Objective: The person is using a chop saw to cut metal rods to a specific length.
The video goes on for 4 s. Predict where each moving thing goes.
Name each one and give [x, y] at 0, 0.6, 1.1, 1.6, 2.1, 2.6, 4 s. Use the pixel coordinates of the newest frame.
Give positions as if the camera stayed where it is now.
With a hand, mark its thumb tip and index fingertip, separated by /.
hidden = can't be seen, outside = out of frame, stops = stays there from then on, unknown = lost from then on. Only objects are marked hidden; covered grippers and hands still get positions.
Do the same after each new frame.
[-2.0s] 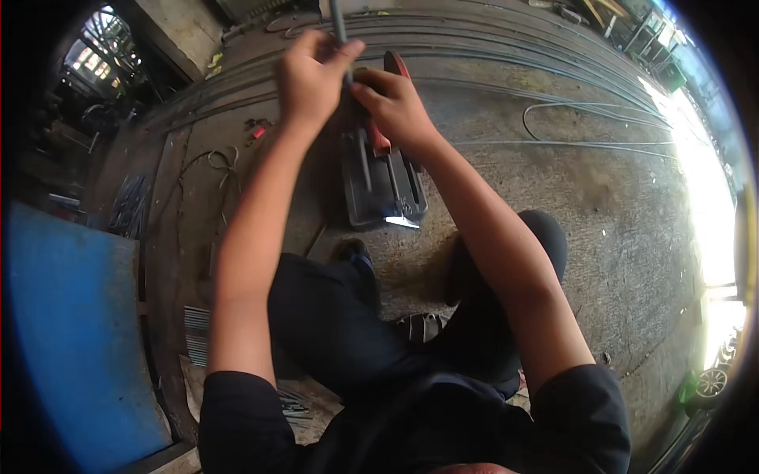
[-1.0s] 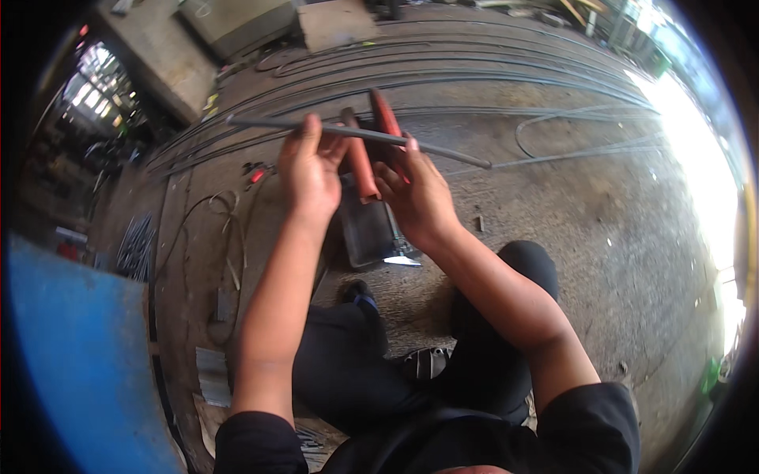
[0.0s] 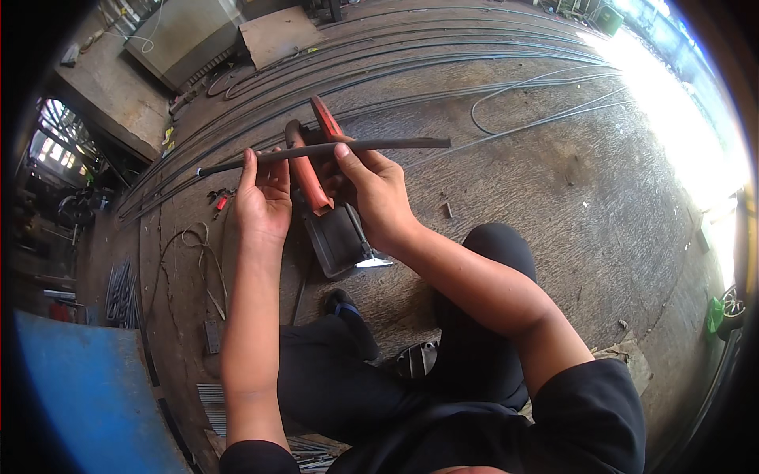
short gray metal rod: [324, 148] [320, 147] [315, 148] [307, 151] [351, 156] [404, 216] [390, 243]
left hand: [244, 152]/[257, 153] [244, 152]/[256, 153] [247, 150]/[258, 147] [273, 148]/[279, 149] [347, 152]/[348, 150] [299, 166]/[299, 163] [299, 164]/[288, 160]
right hand: [342, 147]/[330, 143] [349, 144]/[337, 149] [355, 144]/[341, 147] [355, 152]/[348, 161] [357, 174]/[356, 150] [401, 207]/[399, 219] [378, 229]/[377, 239]

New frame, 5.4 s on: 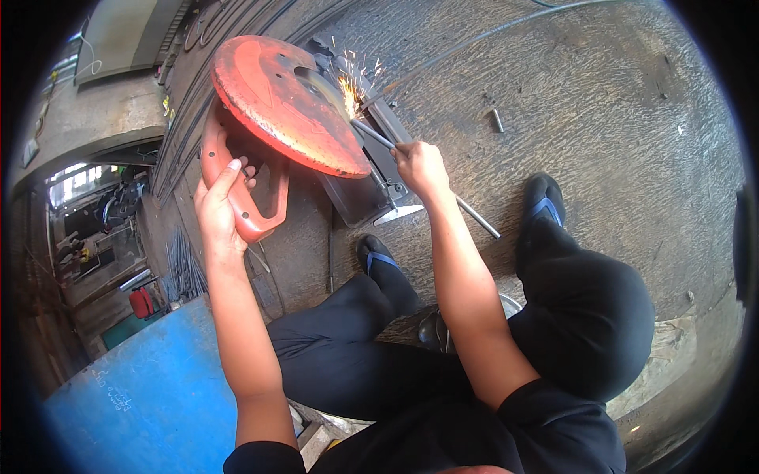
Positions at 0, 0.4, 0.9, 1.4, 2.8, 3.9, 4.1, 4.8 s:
short gray metal rod: [425, 169] [424, 176] [435, 94] [440, 157] [433, 164] [431, 141] [434, 146] [434, 153]
right hand: [395, 152]/[397, 151] [392, 154]/[395, 155] [394, 73]/[401, 77] [414, 136]/[415, 157] [398, 145]/[408, 159] [404, 138]/[407, 136] [403, 140]/[407, 143] [399, 136]/[407, 154]

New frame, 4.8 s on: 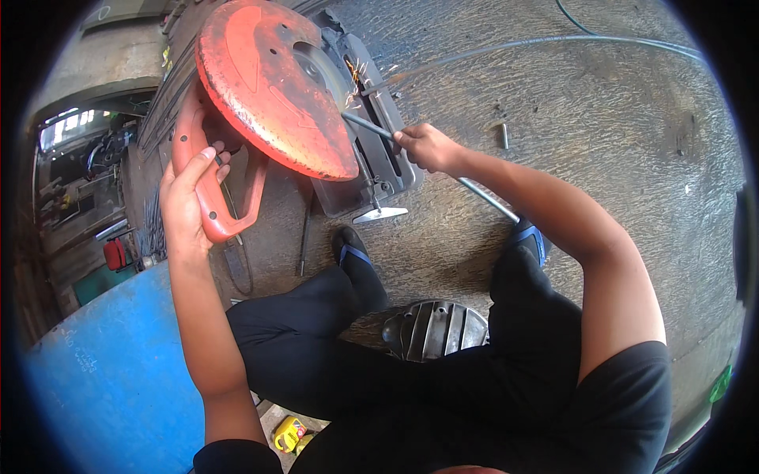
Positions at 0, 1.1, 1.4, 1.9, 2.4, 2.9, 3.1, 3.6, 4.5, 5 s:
short gray metal rod: [431, 159] [434, 167] [434, 151] [428, 168] [431, 171] [433, 161] [430, 165] [428, 169] [423, 177] [425, 177]
right hand: [397, 134]/[401, 154] [396, 150]/[407, 157] [410, 134]/[411, 148] [400, 149]/[405, 166] [401, 157]/[404, 160] [410, 147]/[405, 155] [408, 153]/[403, 159] [401, 152]/[401, 156] [401, 149]/[392, 169] [393, 153]/[395, 159]

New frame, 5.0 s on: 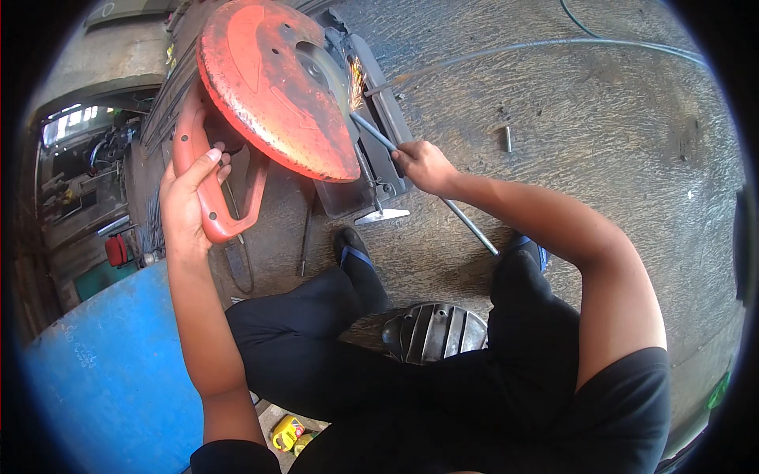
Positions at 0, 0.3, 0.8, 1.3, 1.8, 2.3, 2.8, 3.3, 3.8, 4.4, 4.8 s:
right hand: [395, 154]/[397, 161] [402, 150]/[403, 157] [399, 156]/[389, 174] [393, 159]/[394, 165] [407, 149]/[399, 166] [394, 156]/[390, 173] [399, 152]/[402, 155] [398, 157]/[398, 171] [398, 160]/[400, 159] [394, 162]/[388, 177] [393, 164]/[397, 169]

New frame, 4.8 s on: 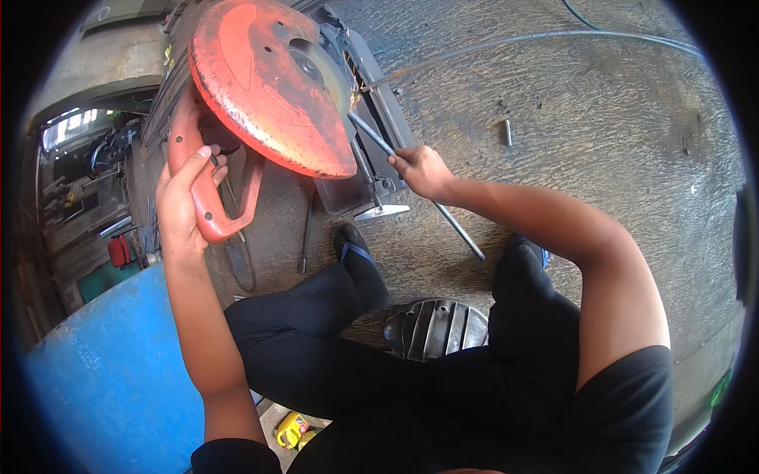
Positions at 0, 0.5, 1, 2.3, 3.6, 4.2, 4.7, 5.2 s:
short gray metal rod: [420, 182] [425, 168] [425, 168] [453, 74] [430, 164] [421, 169] [429, 163] [450, 93]
right hand: [392, 160]/[395, 164] [406, 143]/[398, 159] [400, 154]/[401, 156] [400, 96]/[411, 91] [405, 149]/[410, 159] [399, 151]/[403, 157] [402, 149]/[404, 149] [419, 104]/[414, 100]

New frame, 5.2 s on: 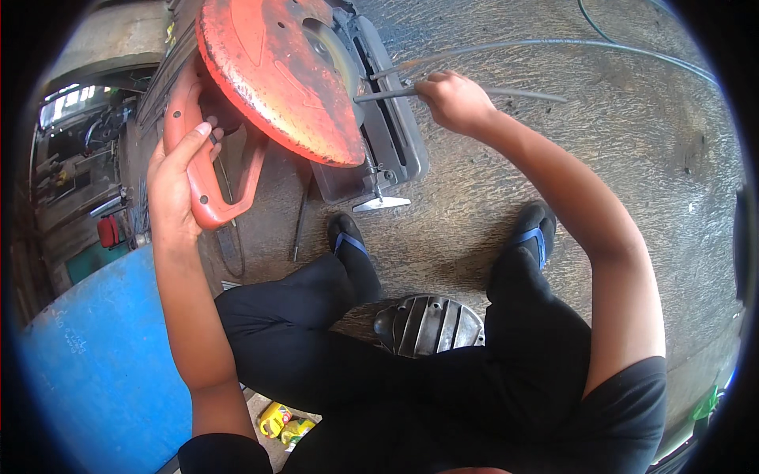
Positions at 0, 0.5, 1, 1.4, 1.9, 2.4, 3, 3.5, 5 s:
short gray metal rod: [463, 89] [457, 65] [469, 76] [481, 112] [474, 106] [468, 103] [501, 91] [454, 120] [434, 156]
right hand: [429, 96]/[425, 93] [434, 83]/[417, 76] [433, 91]/[421, 86] [473, 98]/[457, 111] [482, 84]/[458, 106] [466, 75]/[459, 74] [496, 95]/[497, 81] [455, 139]/[454, 137] [402, 123]/[402, 147]

